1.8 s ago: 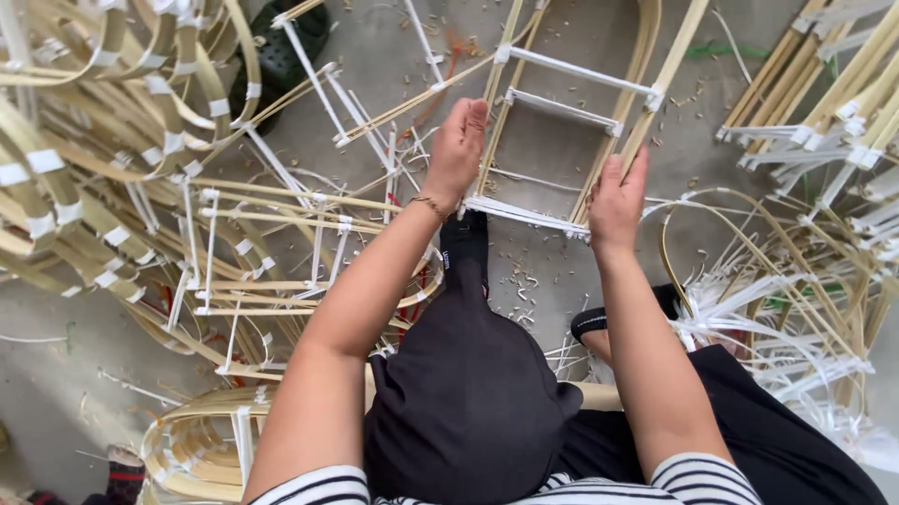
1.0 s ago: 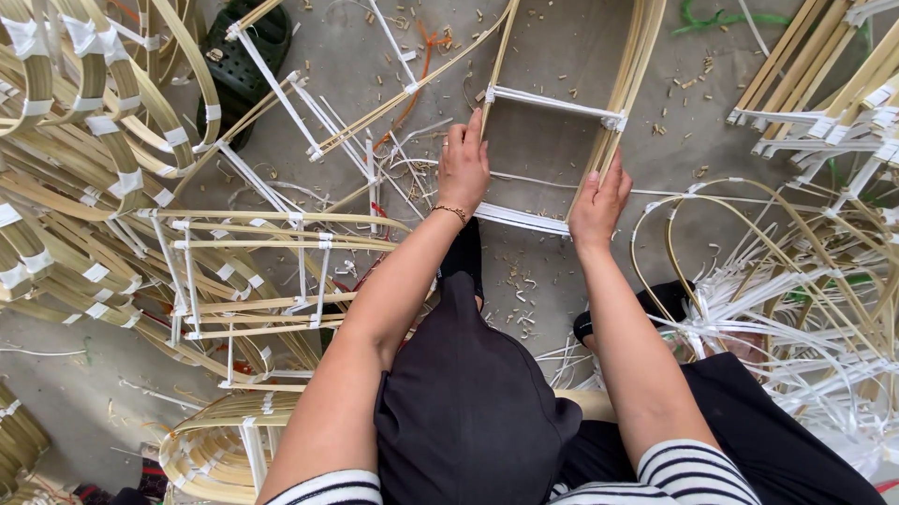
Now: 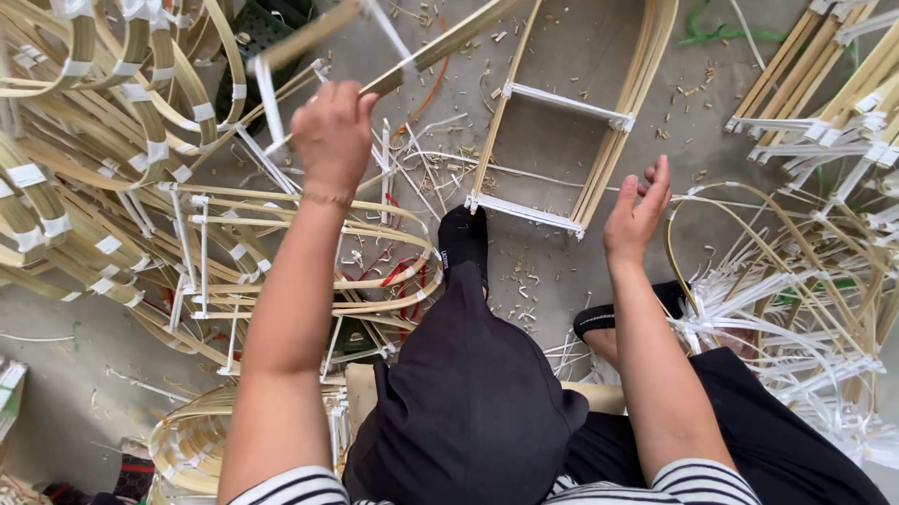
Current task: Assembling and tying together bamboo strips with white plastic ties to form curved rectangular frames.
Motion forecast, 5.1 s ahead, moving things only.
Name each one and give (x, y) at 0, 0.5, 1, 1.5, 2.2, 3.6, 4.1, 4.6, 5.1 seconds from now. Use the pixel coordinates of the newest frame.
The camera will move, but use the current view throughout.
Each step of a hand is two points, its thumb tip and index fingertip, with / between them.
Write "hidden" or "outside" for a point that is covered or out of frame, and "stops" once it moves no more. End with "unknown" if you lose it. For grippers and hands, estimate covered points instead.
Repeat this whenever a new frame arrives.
curved bamboo frame with white crossbars: (377, 35) (548, 77) (591, 107) (595, 95) (595, 95) (595, 95) hidden hidden hidden
curved bamboo frame with white crossbars: (334, 255) (334, 255) (334, 255) (334, 255) (266, 263) (626, 88) (610, 98) (606, 91) (609, 77)
curved bamboo frame with white crossbars: hidden hidden hidden hidden hidden (328, 221) (328, 221) (328, 221) (318, 255)
left hand: (375, 99)/(360, 104) (437, 118)/(457, 109) (507, 144)/(508, 106) (513, 151)/(497, 108) (210, 248)/(190, 231) (515, 151)/(509, 103) (519, 140)/(519, 100) (521, 137)/(512, 93) (310, 188)/(309, 189)
right hand: (629, 179)/(664, 158) (578, 183)/(615, 138) (617, 188)/(645, 159) (617, 185)/(659, 157) (586, 177)/(600, 144) (671, 157)/(692, 121) (652, 160)/(683, 129) (650, 152)/(691, 124) (657, 152)/(684, 124)

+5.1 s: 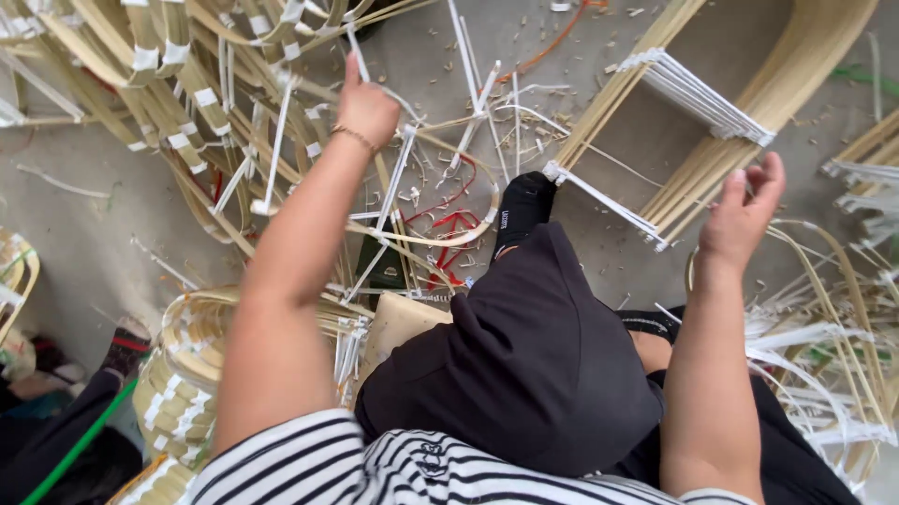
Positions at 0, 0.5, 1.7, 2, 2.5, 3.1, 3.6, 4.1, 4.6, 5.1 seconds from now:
curved bamboo frame with white crossbars: (386, 175) (601, 61) (750, 102) (748, 99) (747, 81) (747, 81) (747, 81) (747, 81) hidden hidden
curved bamboo frame with white crossbars: hidden hidden hidden hidden hidden outside (730, 135) (765, 95) (738, 98) (775, 58)
left hand: (389, 109)/(386, 111) (457, 41)/outside (642, 106)/(664, 61) (639, 103)/(661, 59) (628, 88)/(625, 31) outside outside (655, 115)/(676, 64) (640, 115)/(656, 75) (481, 58)/(448, 0)
right hand: (740, 174)/(774, 155) (717, 162)/(709, 117) (749, 189)/(787, 165) (749, 186)/(787, 162) (755, 172)/(811, 153) (812, 168)/(858, 134) (712, 234)/(800, 165) (805, 188)/(846, 169) (765, 180)/(829, 152) (814, 179)/(897, 148)

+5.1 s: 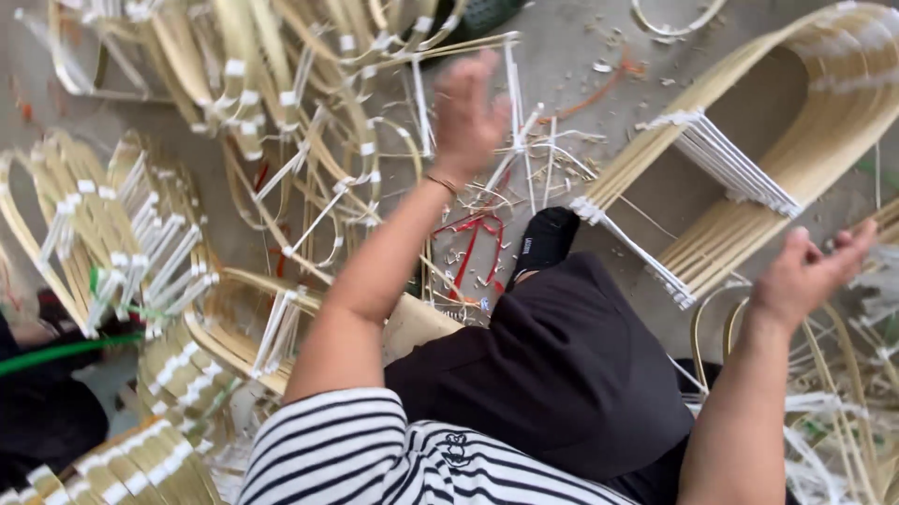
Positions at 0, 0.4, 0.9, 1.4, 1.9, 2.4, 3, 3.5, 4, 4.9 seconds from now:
curved bamboo frame with white crossbars: hidden (395, 23) outside (611, 137) outside outside (776, 164) (769, 163) (772, 143) (772, 143)
left hand: (509, 106)/(489, 56) (418, 79)/(402, 69) (218, 199)/(56, 67) unknown
right hand: (793, 247)/(863, 227) (767, 233)/(820, 208) (737, 231)/(784, 193) (742, 202)/(788, 167) outside (883, 248)/(845, 220) (750, 257)/(798, 236) (751, 254)/(803, 237) (802, 244)/(880, 234) (778, 214)/(799, 187)

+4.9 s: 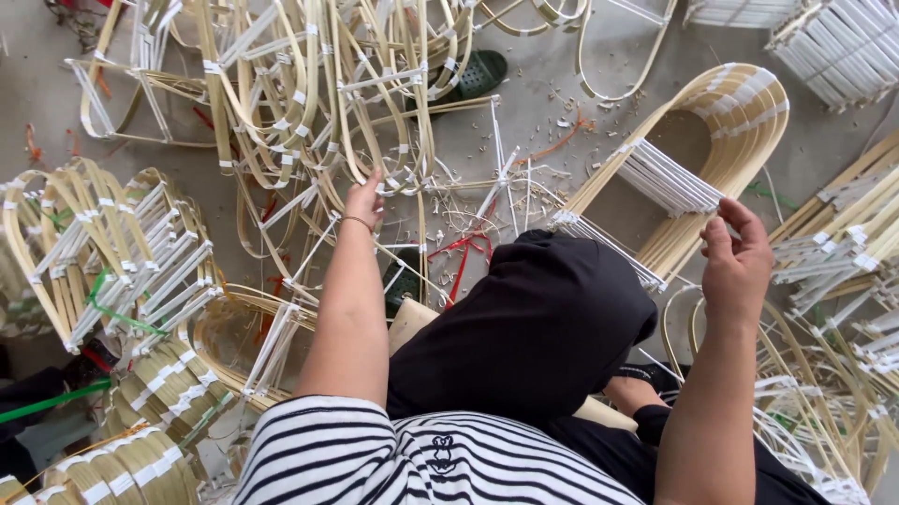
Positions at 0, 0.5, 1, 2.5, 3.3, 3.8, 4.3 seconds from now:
curved bamboo frame with white crossbars: (379, 84) (428, 19) (734, 152) (703, 200) (715, 181) stops
curved bamboo frame with white crossbars: hidden hidden hidden hidden (403, 96) (740, 107) outside
left hand: (376, 170)/(373, 180) (347, 49)/(345, 9) unknown
right hand: (714, 219)/(723, 200) (694, 232)/(730, 203) (747, 239)/(757, 215) (724, 255)/(754, 239) (746, 247)/(769, 228) (681, 245)/(804, 189) outside

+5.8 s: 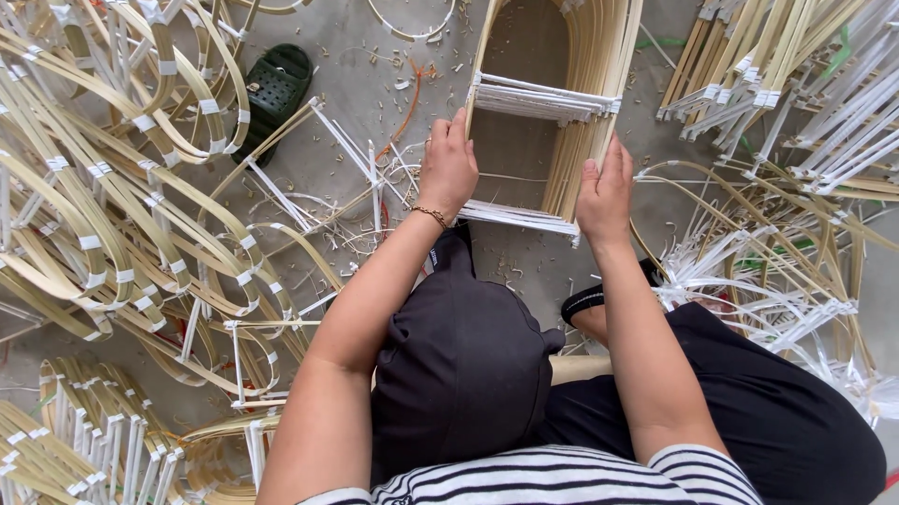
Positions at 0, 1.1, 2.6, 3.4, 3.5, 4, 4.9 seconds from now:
curved bamboo frame with white crossbars: (551, 88) (569, 199) stops
white plastic tie strip: hidden hidden (565, 423) (625, 465) (603, 470) (589, 498) (521, 442)
left hand: (469, 144)/(462, 109) (371, 313)/(376, 277) (317, 272)/(307, 255) (496, 463)/(518, 420) (562, 485)/(587, 420) (550, 373)/(537, 364) (535, 317)/(521, 301)
right hand: (592, 162)/(613, 130) (747, 314)/(753, 309) (579, 416)/(573, 422) (674, 492)/(668, 466) (621, 486)/(620, 460) (582, 406)/(584, 359) (522, 335)/(516, 342)

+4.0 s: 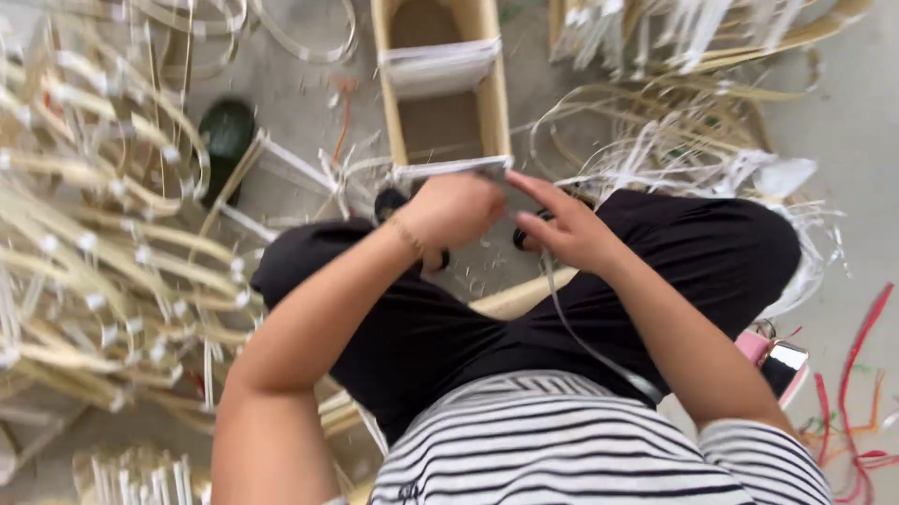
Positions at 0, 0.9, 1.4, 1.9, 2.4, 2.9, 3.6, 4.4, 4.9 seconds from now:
white plastic tie strip: (559, 306) (508, 305) (513, 333) (484, 331) (520, 326) (505, 249) (476, 193) (493, 149) (498, 127)
left hand: (496, 211)/(487, 214) (474, 174)/(460, 166) (485, 169)/(486, 172) (457, 192)/(455, 189) (451, 187)/(447, 190) (468, 152)/(467, 156) (465, 142)/(469, 143) (480, 137)/(482, 139) (493, 112)/(496, 114)
right hand: (524, 221)/(515, 181) (498, 231)/(495, 240) (470, 237)/(465, 241) (468, 225)/(453, 219) (463, 236)/(457, 227) (527, 279)/(538, 284) (488, 209)/(483, 191) (493, 157)/(490, 160) (490, 132)/(494, 149)

